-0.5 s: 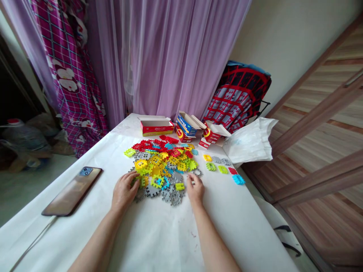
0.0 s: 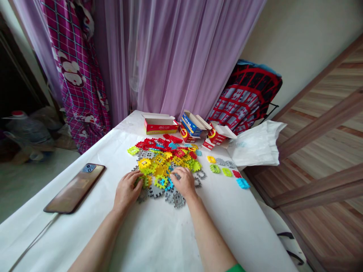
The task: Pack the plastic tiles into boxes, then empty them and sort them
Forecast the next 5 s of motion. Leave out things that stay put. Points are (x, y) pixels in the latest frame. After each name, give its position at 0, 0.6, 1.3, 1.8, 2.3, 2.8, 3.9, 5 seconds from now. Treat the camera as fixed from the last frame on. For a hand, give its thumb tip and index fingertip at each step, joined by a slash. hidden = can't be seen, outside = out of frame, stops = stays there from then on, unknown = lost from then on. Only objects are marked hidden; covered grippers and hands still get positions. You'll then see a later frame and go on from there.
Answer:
yellow frame tile: (178, 161) (181, 161) (212, 181) (230, 179) stops
right hand: (173, 172)/(171, 172) (180, 165)/(182, 160) (212, 187)/(215, 181) (228, 184)/(234, 182) (229, 183)/(234, 181) (230, 184)/(234, 181) (208, 175)/(205, 172) (214, 176)/(210, 176)

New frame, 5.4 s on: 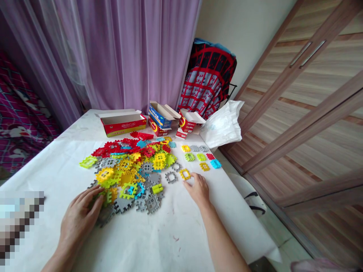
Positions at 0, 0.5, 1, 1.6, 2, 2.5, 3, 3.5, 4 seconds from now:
yellow frame tile: (185, 175) (189, 173) (205, 165) stops
right hand: (186, 181)/(190, 175) (190, 178)/(194, 172) (207, 170)/(214, 165) (206, 170)/(212, 165) (205, 170)/(211, 165) (206, 171)/(211, 164) (206, 171)/(211, 165) (207, 170)/(211, 165) (169, 165)/(168, 159)

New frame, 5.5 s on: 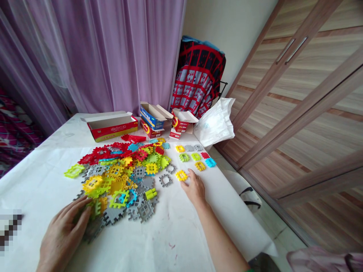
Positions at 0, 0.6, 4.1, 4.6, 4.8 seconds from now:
yellow window tile: (181, 175) (182, 177) (178, 149) stops
right hand: (183, 181)/(187, 170) (188, 182)/(187, 172) (181, 152)/(174, 145) (178, 161)/(173, 160) (175, 179)/(170, 179)

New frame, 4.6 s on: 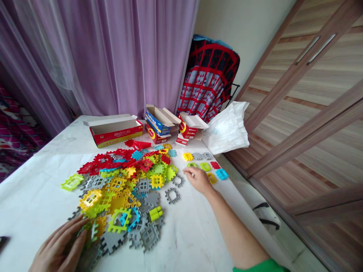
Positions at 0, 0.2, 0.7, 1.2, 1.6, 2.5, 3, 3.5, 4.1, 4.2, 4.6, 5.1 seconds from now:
yellow window tile: (157, 181) (157, 181) (157, 181) (157, 181) (157, 181) (173, 183) (179, 186) (178, 185) (193, 159) (193, 157) (189, 156) (189, 156)
right hand: (187, 173)/(181, 171) (183, 194)/(177, 193) (184, 199)/(178, 196) (172, 191)/(171, 186) (159, 188)/(161, 183) (175, 189)/(177, 182) (182, 188)/(183, 185) (181, 190)/(183, 183) (192, 165)/(198, 160) (193, 160)/(198, 156) (189, 158)/(194, 155) (189, 159)/(193, 155)

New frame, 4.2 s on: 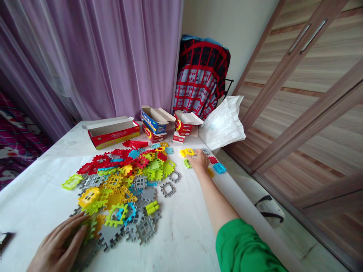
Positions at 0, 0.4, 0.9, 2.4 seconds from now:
right hand: (189, 156)/(194, 152) (186, 154)/(191, 151) (186, 155)/(190, 151) (181, 186)/(178, 185)

